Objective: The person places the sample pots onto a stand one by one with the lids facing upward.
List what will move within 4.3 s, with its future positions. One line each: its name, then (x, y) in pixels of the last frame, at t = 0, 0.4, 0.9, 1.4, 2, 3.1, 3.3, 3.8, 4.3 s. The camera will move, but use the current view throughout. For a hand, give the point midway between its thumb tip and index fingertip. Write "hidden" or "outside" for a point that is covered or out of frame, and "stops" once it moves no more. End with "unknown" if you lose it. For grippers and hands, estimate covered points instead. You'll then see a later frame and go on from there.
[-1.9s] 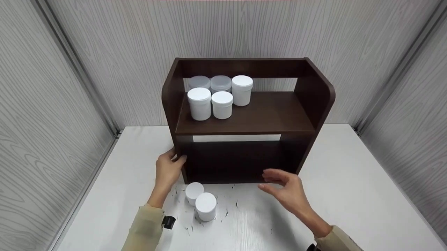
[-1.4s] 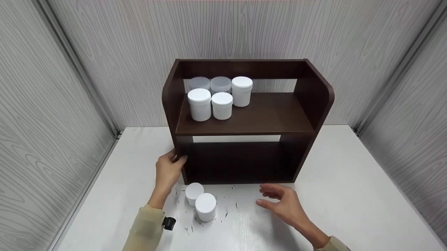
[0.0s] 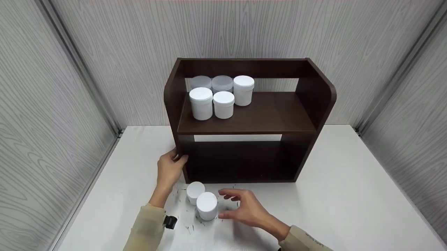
tall white sample pot: (207, 206) (207, 206) (207, 206) (210, 206) (215, 207) (221, 206) (224, 203) (234, 190) (244, 173)
right hand: (215, 200) (207, 199) (205, 198) (208, 199) (212, 201) (218, 199) (221, 196) (231, 182) (241, 164)

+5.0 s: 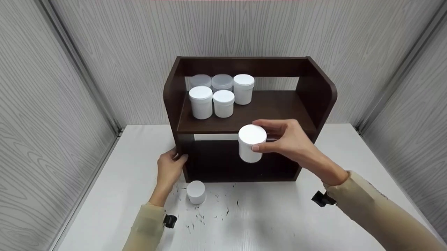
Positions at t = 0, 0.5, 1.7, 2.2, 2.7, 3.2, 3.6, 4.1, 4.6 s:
tall white sample pot: (251, 144) (252, 119) (247, 104) stops
right hand: (249, 133) (251, 107) (243, 91) (243, 90) (243, 90) (245, 90) (252, 94) (262, 114) (260, 152)

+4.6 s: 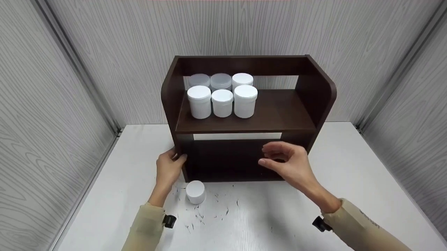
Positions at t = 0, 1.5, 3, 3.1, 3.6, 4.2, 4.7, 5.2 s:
short white sample pot: (196, 192) (196, 192) (196, 192) (196, 192) (196, 192) (195, 192) (197, 193) (205, 195)
right hand: (259, 152) (245, 200) (211, 189) (208, 189) (198, 187) (194, 186) (194, 187) (201, 190)

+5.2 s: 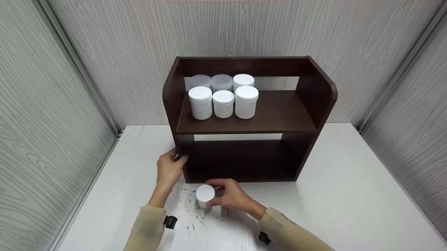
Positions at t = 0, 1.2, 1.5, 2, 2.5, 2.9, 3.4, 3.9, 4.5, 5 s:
short white sample pot: (205, 196) (209, 200) (213, 199) (220, 199) (226, 198) (233, 194) (242, 183) (251, 167) (263, 135) (270, 114)
right hand: (202, 191) (206, 194) (210, 194) (217, 193) (223, 192) (230, 187) (239, 177) (248, 158) (261, 125) (268, 103)

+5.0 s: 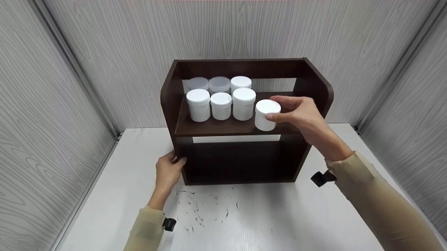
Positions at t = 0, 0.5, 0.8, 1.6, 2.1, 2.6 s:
short white sample pot: (267, 115) (269, 105) (268, 100) (264, 99) stops
right hand: (265, 104) (266, 94) (265, 90) stops

